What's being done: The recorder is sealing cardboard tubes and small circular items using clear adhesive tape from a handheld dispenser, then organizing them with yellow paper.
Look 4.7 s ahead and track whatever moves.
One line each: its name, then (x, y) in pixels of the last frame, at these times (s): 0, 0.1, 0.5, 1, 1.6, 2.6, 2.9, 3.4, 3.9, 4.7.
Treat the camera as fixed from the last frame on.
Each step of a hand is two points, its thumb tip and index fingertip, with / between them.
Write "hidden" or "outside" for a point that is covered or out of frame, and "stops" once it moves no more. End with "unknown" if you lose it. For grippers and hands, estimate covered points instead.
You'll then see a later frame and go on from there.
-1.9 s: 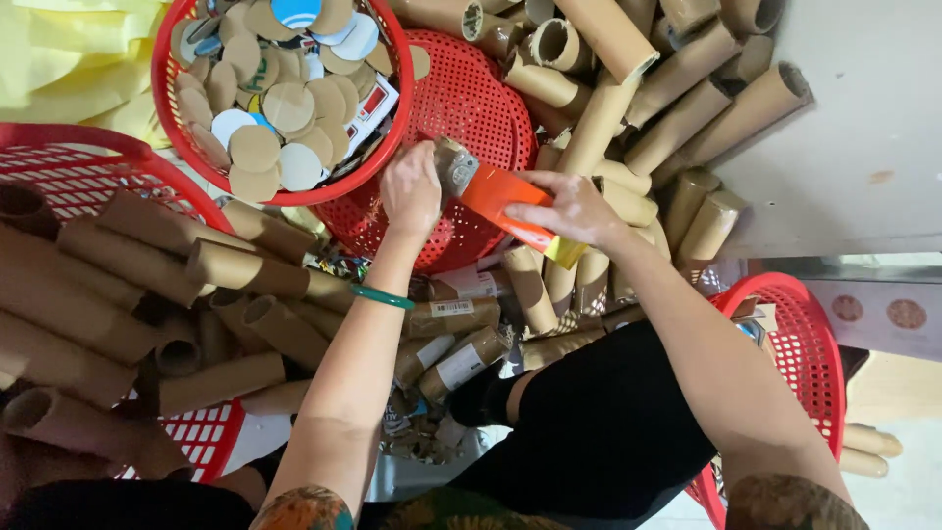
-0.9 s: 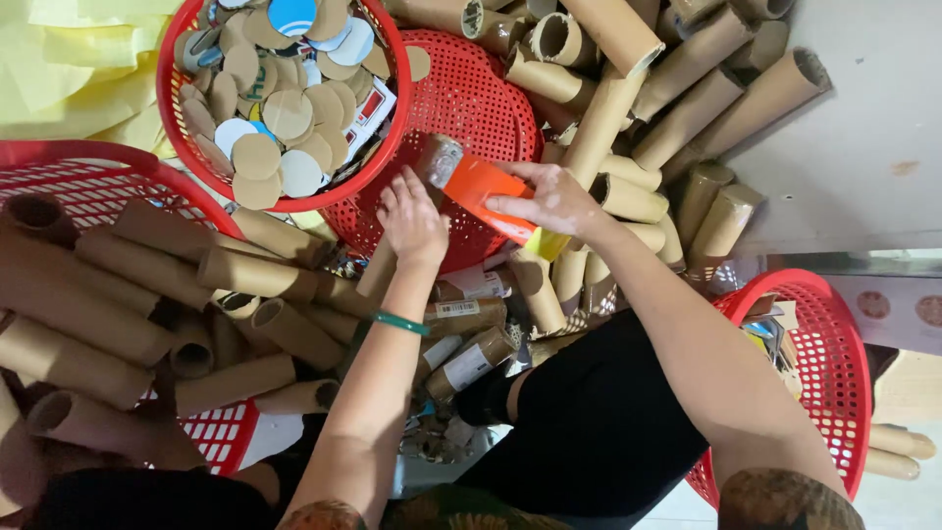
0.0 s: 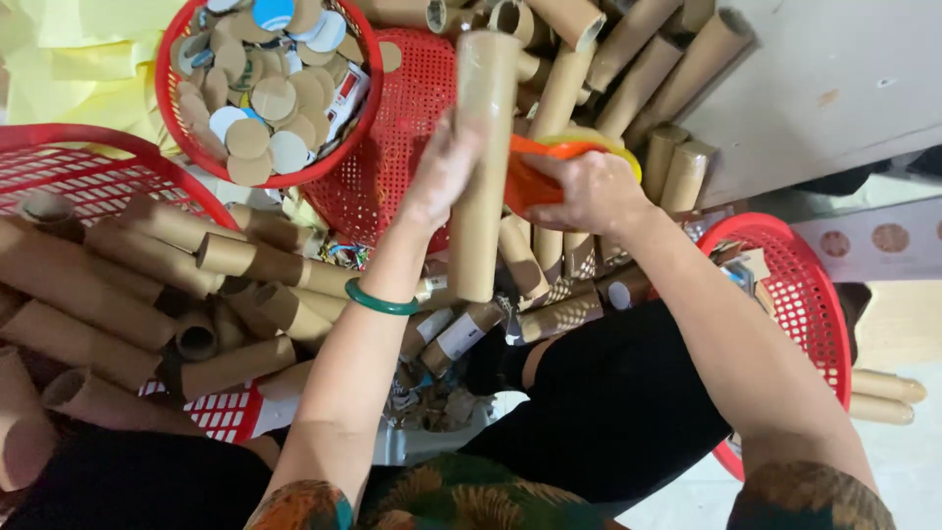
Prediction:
orange tape dispenser: (548, 174) (548, 177) (569, 178) (572, 152) (556, 191) (558, 186) (551, 185) (545, 186) (541, 189) (553, 185)
cardboard tube: (480, 165) (469, 154) (439, 171) (418, 205) (398, 200) hidden hidden hidden hidden hidden
cardboard tube: (353, 286) (353, 286) (353, 286) (353, 286) (353, 286) (353, 286) (353, 286) (353, 286) (340, 302) (344, 148)
left hand: (480, 128)/(484, 109) (445, 98)/(461, 87) (418, 113)/(422, 81) (372, 115)/(387, 96) (404, 139)/(376, 101) (428, 134)/(412, 121) (377, 262)/(381, 260) (387, 284)/(392, 273) (379, 294)/(389, 270) (409, 158)/(356, 98)
right hand: (531, 217)/(527, 154) (543, 206)/(545, 149) (568, 198)/(575, 145) (582, 171)/(592, 114) (556, 208)/(559, 159) (559, 201)/(563, 150) (552, 202)/(559, 147) (548, 204)/(556, 153) (549, 207)/(559, 156) (556, 205)/(566, 154)

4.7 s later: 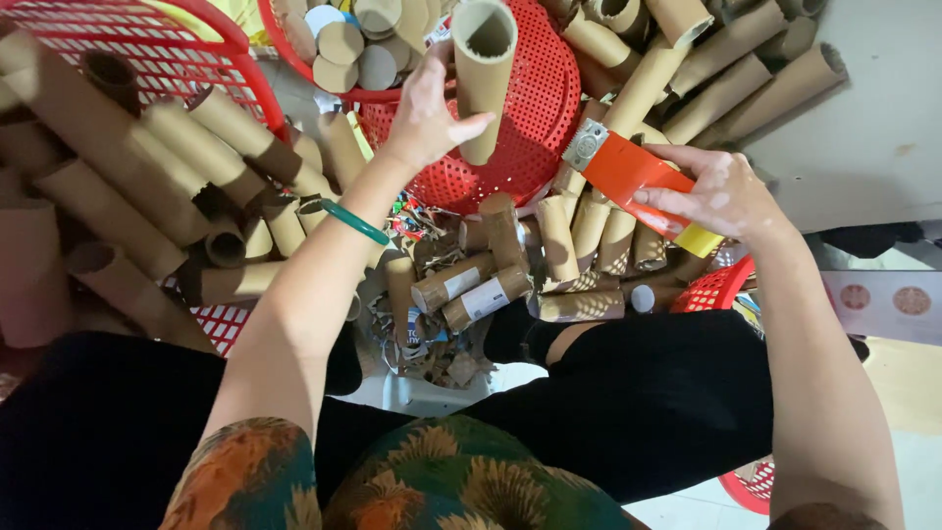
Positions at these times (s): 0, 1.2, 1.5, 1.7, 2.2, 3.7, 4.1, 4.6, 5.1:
orange tape dispenser: (636, 180) (636, 180) (633, 179) (633, 177) (633, 178) (655, 135) (642, 130) (644, 179) (614, 180)
cardboard tube: (481, 81) (518, 127) (518, 127) (518, 127) (518, 127) (518, 127) (518, 127) (518, 127) (506, 132)
brown cardboard disc: hidden hidden hidden outside (526, 93) (510, 103) (510, 103) (510, 103) (501, 110)
left hand: (491, 117)/(457, 38) (443, 108)/(423, 43) (382, 31)/outside (376, 24)/outside (498, 116)/(517, 98) (512, 94)/(495, 14) (515, 29)/(532, 29) (447, 67)/(448, 76) (538, 117)/(497, 68)
right hand: (639, 200)/(654, 151) (638, 198)/(649, 148) (634, 199)/(647, 149) (634, 198)/(646, 147) (633, 196)/(644, 146) (678, 172)/(684, 108) (680, 184)/(671, 100) (672, 208)/(670, 145) (614, 206)/(614, 143)

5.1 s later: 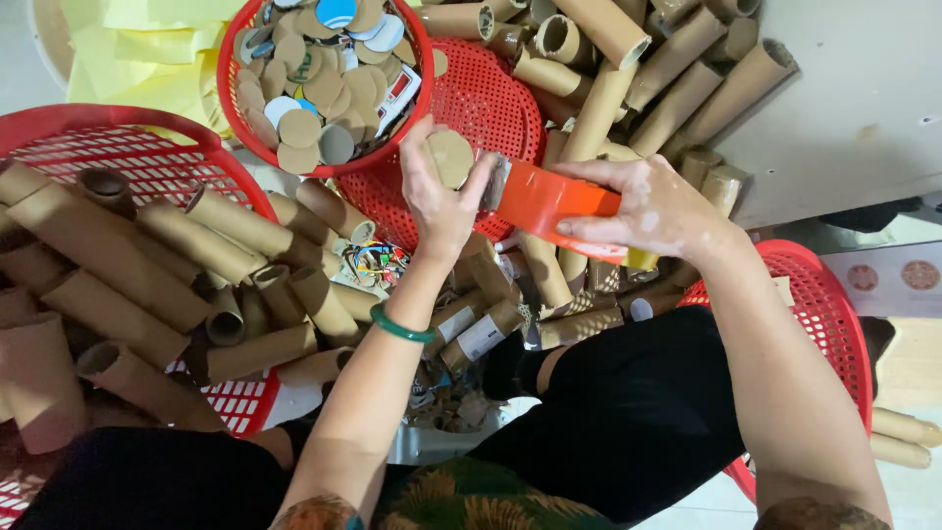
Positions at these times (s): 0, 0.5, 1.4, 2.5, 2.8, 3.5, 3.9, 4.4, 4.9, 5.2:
orange tape dispenser: (559, 206) (582, 169) (587, 162) (580, 166) (566, 175) (569, 204) (552, 208) (561, 193) (561, 222) (566, 212)
cardboard tube: (449, 180) (458, 170) (451, 179) (451, 179) (451, 179) (451, 179) (448, 179) (450, 160) (419, 157) (452, 177)
brown cardboard disc: (447, 158) (452, 140) (453, 153) (453, 153) (453, 153) (453, 153) (451, 159) (447, 137) (380, 87) (398, 87)
left hand: (485, 157)/(438, 121) (470, 170)/(452, 106) (473, 201)/(436, 93) (469, 200)/(423, 89) (435, 118)/(446, 94) (410, 135)/(411, 138) (482, 155)/(463, 129) (483, 132)/(429, 95) (450, 158)/(409, 133) (430, 159)/(445, 145)
right hand: (560, 231)/(556, 171) (585, 201)/(596, 133) (604, 189)/(612, 124) (607, 198)/(604, 132) (609, 218)/(590, 144) (589, 226)/(583, 172) (562, 230)/(558, 175) (537, 246)/(542, 171) (559, 246)/(562, 190) (565, 235)/(566, 181)

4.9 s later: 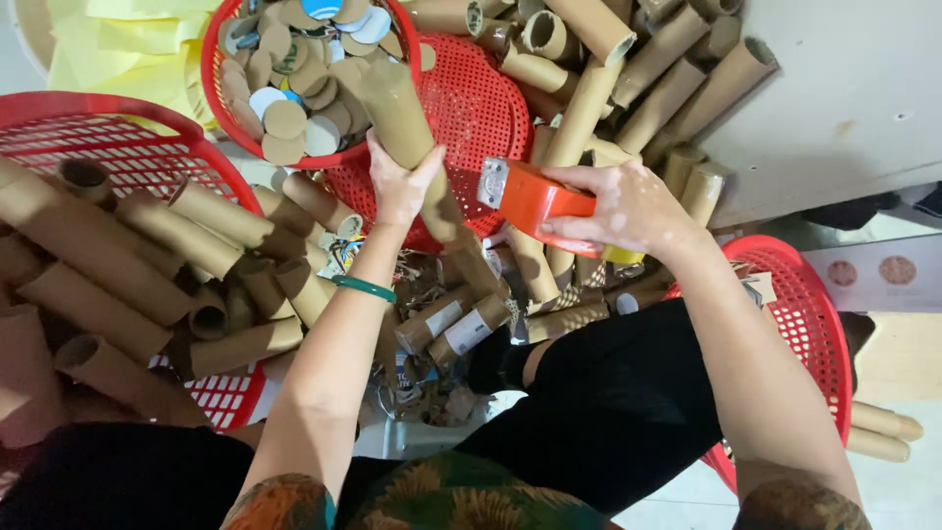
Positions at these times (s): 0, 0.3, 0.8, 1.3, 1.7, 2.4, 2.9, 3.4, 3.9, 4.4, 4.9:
orange tape dispenser: (551, 206) (556, 196) (562, 190) (556, 192) (544, 200) (548, 194) (556, 199) (558, 197) (566, 194) stops
cardboard tube: (408, 140) (441, 160) (459, 188) hidden hidden hidden hidden hidden hidden hidden hidden
short cardboard tube: (321, 203) (321, 203) (321, 203) (321, 203) (319, 200) (400, 160) (447, 158) (462, 162) (439, 182) (446, 188) (446, 188)
left hand: (439, 142)/(398, 116) (419, 142)/(435, 128) (458, 178)/(480, 180) (395, 53)/(403, 42) (370, 235)/(380, 224) (427, 171)/(389, 128) (440, 188)/(410, 127) (450, 192)/(433, 145) (451, 200)/(451, 150) (455, 178)/(433, 123) (368, 122)/(340, 102)
right hand: (549, 229)/(552, 174) (555, 219)/(556, 165) (561, 214)/(567, 165) (556, 213)/(566, 163) (545, 219)/(553, 173) (548, 214)/(557, 169) (555, 217)/(561, 169) (562, 217)/(568, 167) (565, 210)/(574, 164) stops

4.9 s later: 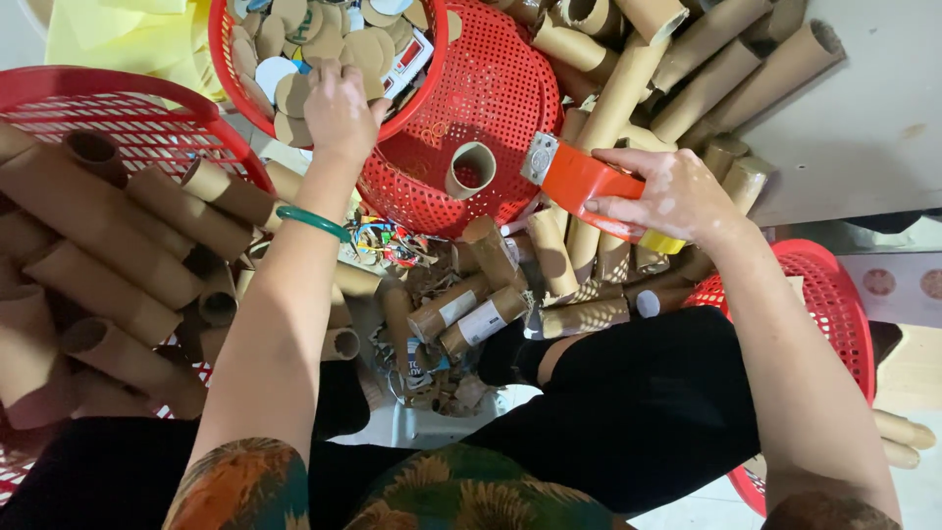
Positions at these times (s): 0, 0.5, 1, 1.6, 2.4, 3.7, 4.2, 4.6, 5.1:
orange tape dispenser: (592, 185) (590, 187) (589, 190) (589, 192) (590, 185) (550, 201) (572, 192) (585, 171) (573, 176)
white and brown cardboard disc: (333, 81) (457, 140) (468, 161) (468, 163) (467, 164) (459, 167) (473, 169) (460, 163) (462, 164)
left hand: (383, 102)/(355, 79) (435, 125)/(433, 122) (449, 144)/(449, 143) (457, 200)/(466, 186) (470, 198)/(449, 142) (430, 154)/(421, 139) (494, 184)/(464, 142) (477, 191)/(459, 135) (467, 204)/(447, 117)
right hand: (592, 209)/(602, 157) (591, 210)/(599, 155) (591, 211)/(598, 158) (589, 213)/(596, 158) (595, 209)/(605, 150) (553, 217)/(553, 170) (552, 247)/(544, 178) (582, 201)/(591, 143) (583, 199)/(583, 139)

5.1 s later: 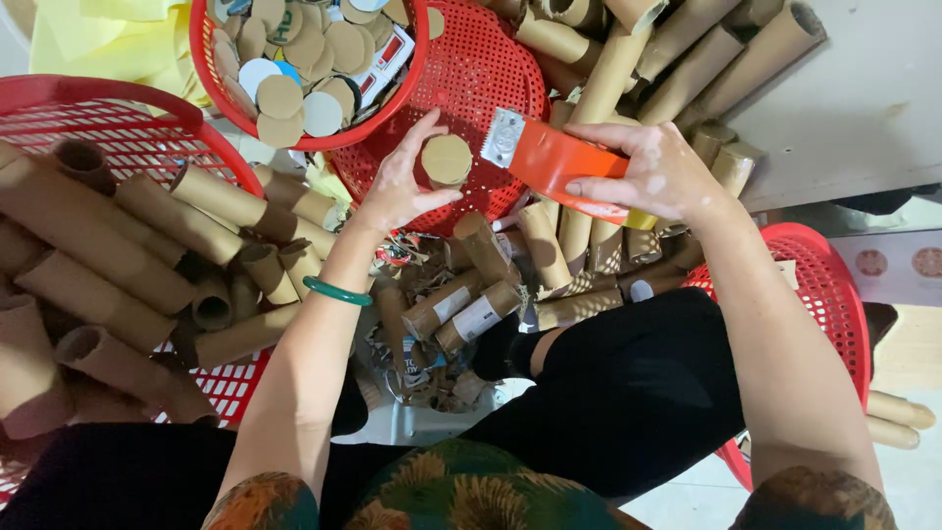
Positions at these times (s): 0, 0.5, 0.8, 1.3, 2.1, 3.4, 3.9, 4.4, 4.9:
orange tape dispenser: (562, 166) (533, 176) (583, 183) (549, 187) (524, 184) (552, 194) (550, 204) (548, 197) (575, 186)
short cardboard tube: (445, 171) (445, 171) (445, 171) (445, 171) (441, 161) (454, 9) hidden hidden hidden
cardboard tube: (238, 205) (238, 205) (238, 205) (238, 205) (238, 205) (238, 205) (224, 216) (291, 219) (409, 141)
left hand: (458, 198)/(435, 109) (423, 132)/(446, 126) (408, 123)/(415, 126) (423, 154)/(414, 139) (467, 147)/(441, 126) (472, 91)/(413, 38) (226, 184)/(180, 178) (310, 206)/(294, 204) (437, 142)/(367, 94)
right hand: (574, 190)/(572, 129) (564, 205)/(542, 140) (618, 206)/(594, 151) (548, 205)/(546, 156) (522, 224)/(521, 162) (550, 213)/(551, 160) (555, 219)/(553, 167) (551, 211)/(550, 159) (580, 203)/(580, 153)

